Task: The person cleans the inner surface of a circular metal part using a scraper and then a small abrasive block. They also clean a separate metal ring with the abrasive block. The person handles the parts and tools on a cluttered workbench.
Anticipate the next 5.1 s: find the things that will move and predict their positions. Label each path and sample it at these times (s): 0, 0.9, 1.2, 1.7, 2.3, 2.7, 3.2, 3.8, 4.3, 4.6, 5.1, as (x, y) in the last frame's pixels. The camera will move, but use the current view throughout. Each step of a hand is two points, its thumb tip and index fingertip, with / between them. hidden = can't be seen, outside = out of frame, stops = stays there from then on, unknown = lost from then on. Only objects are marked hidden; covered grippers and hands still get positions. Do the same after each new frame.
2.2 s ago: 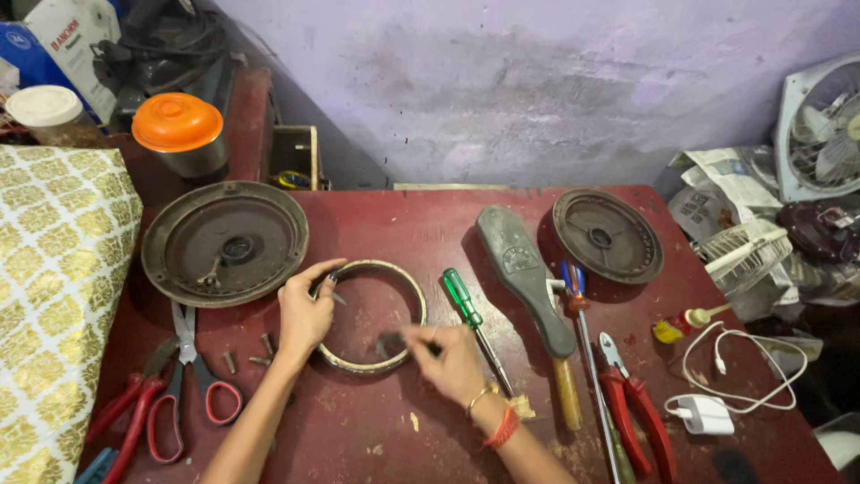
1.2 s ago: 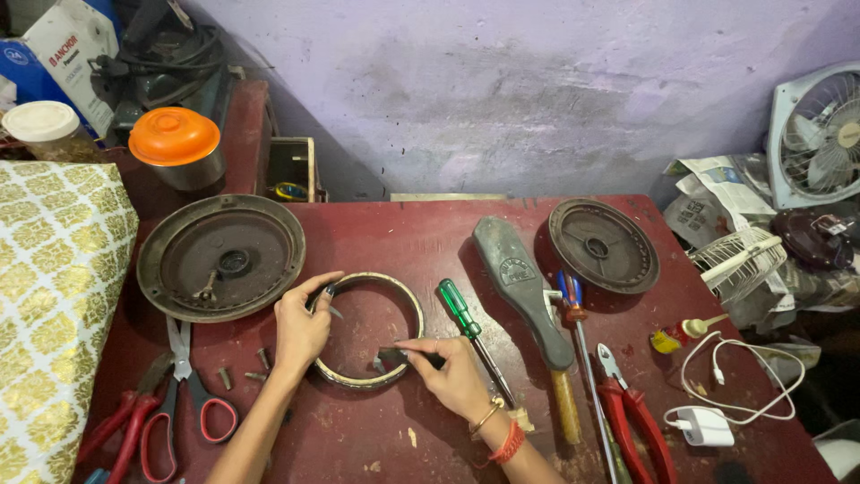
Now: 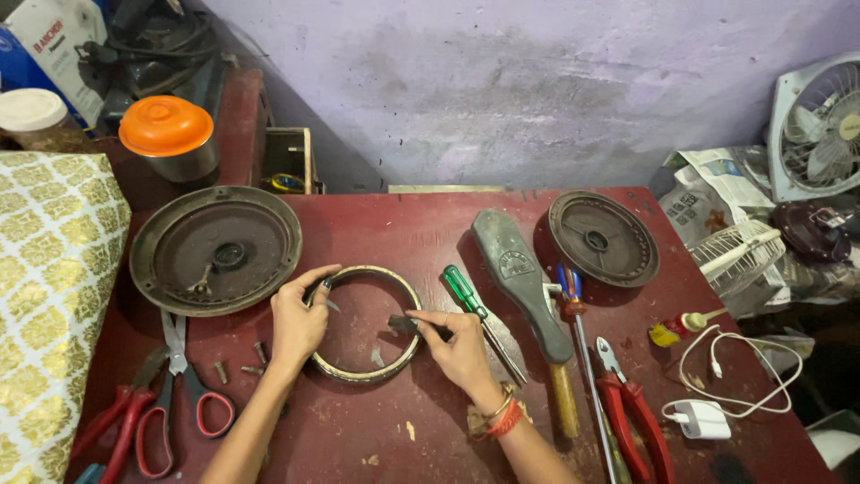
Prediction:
small dark abrasive block: (413, 325) (402, 348) (399, 354) (411, 331) (396, 354) (411, 334) (399, 353) (411, 333) (397, 354) (402, 354) (399, 345)
left hand: (325, 284)/(335, 264) (327, 283)/(336, 264) (325, 283)/(334, 263) (324, 285)/(334, 266) (325, 284)/(334, 265) (325, 286)/(335, 266) (325, 285)/(335, 263) (326, 284)/(336, 265) (326, 286)/(336, 266) (327, 287)/(338, 267) (328, 306)/(343, 264)
right hand: (422, 325)/(411, 312) (407, 343)/(396, 330) (405, 349)/(395, 337) (422, 331)/(412, 317) (408, 350)/(397, 338) (416, 332)/(407, 320) (405, 350)/(395, 337) (417, 337)/(407, 323) (410, 353)/(400, 339) (408, 352)/(398, 339) (412, 347)/(399, 332)

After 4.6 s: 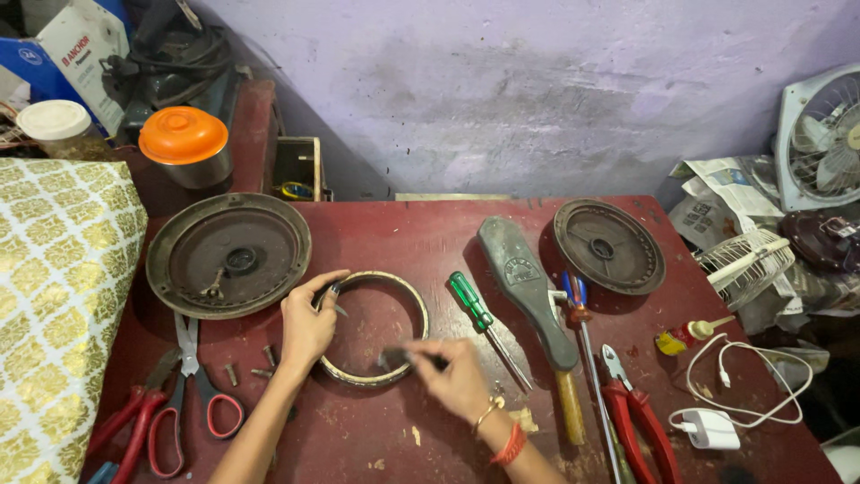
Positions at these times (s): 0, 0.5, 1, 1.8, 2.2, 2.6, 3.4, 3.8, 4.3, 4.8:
small dark abrasive block: (406, 356) (402, 348) (424, 326) (418, 337) (408, 349) (400, 356) (410, 347) (417, 338) (416, 341) (398, 354)
left hand: (332, 291)/(342, 272) (333, 310)/(348, 269) (339, 296)/(347, 265) stops
right hand: (412, 354)/(402, 342) (415, 350)/(403, 336) (431, 327)/(424, 313) (424, 337)/(417, 325) (412, 347)/(403, 340) (407, 356)/(399, 343) (418, 345)/(409, 336) (424, 335)/(418, 325) (421, 340)/(417, 332) (403, 353)/(395, 344)

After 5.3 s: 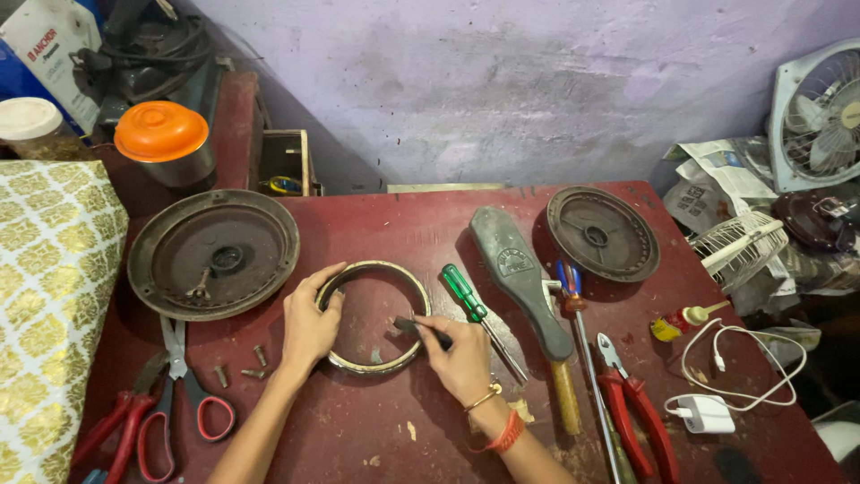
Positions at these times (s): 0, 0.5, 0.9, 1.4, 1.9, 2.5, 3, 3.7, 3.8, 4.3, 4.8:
small dark abrasive block: (417, 328) (402, 352) (394, 356) (412, 339) (415, 335) (417, 333) (413, 341) (416, 334) (399, 348) (411, 281) (390, 275)
right hand: (421, 324)/(416, 314) (409, 353)/(403, 339) (400, 357)/(393, 345) (418, 337)/(414, 332) (422, 335)/(415, 329) (423, 332)/(418, 324) (417, 339)/(413, 329) (422, 331)/(416, 322) (407, 348)/(398, 339) (409, 278)/(406, 268) (395, 274)/(404, 265)

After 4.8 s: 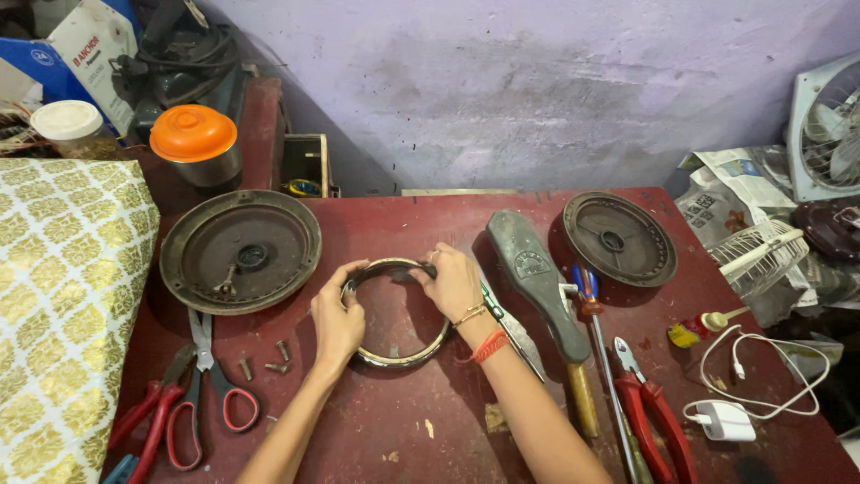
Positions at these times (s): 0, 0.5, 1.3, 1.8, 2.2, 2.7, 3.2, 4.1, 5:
right hand: (414, 272)/(423, 263) (411, 273)/(424, 270) (409, 270)/(421, 264) (414, 275)/(422, 272) (408, 272)/(422, 269) (431, 275)/(433, 274) (423, 280)/(423, 277) stops

